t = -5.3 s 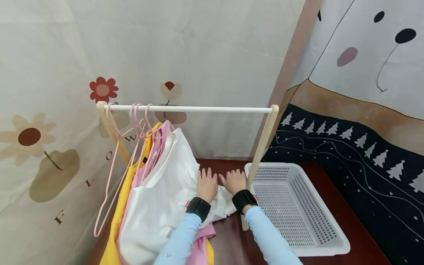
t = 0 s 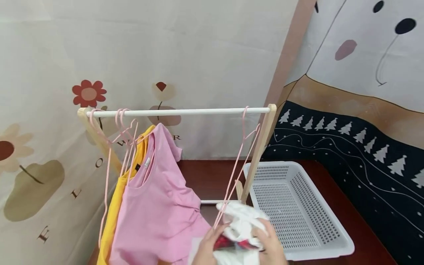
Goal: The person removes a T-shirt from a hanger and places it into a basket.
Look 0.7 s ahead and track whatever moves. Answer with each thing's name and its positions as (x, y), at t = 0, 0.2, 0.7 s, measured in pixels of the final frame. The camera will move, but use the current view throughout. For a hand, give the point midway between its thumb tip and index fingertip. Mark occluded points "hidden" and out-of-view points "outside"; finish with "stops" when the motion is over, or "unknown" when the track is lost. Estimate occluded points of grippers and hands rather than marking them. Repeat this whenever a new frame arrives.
white T-shirt: (240, 232) (271, 224) hidden
left hand: (231, 240) (259, 224) unknown
right hand: (249, 243) (285, 233) unknown

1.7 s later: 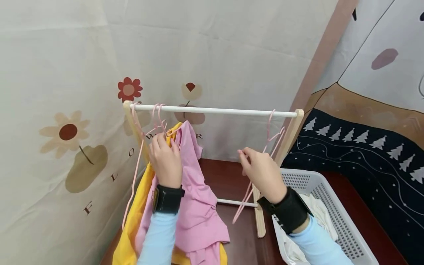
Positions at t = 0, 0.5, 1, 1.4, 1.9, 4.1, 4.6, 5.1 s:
pink T-shirt: (192, 202) (196, 197) (203, 206) (202, 198) (202, 211) (209, 219) (211, 218) (210, 211)
pink plastic hanger: (162, 133) (177, 132) (188, 163) (169, 173) (175, 167) (236, 139) stops
left hand: (170, 137) (180, 132) (192, 164) (176, 176) (181, 170) (203, 225) (204, 233) (210, 232)
right hand: (245, 158) (232, 159) (220, 150) (238, 136) (220, 144) unknown

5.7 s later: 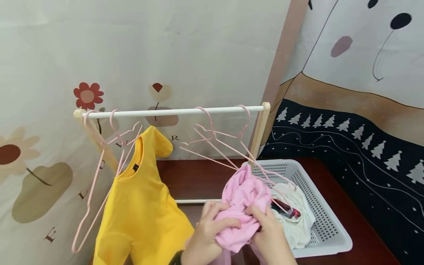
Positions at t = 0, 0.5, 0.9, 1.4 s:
pink T-shirt: (244, 206) (295, 184) (294, 192) (292, 211)
left hand: (240, 231) (288, 210) (294, 220) (251, 212)
right hand: (248, 225) (301, 199) (304, 209) (295, 220)

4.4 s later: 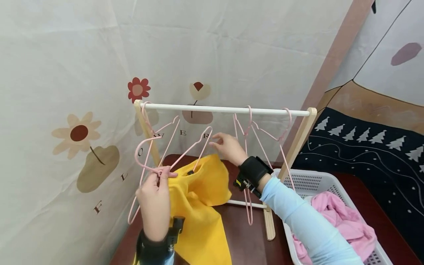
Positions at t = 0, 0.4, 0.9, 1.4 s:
yellow T-shirt: (197, 206) (202, 213) (198, 223) (198, 223)
pink plastic hanger: (166, 170) (179, 168) (197, 150) (208, 140)
left hand: (170, 170) (182, 170) (177, 205) unknown
right hand: (210, 142) (195, 157) (203, 144) (210, 131)

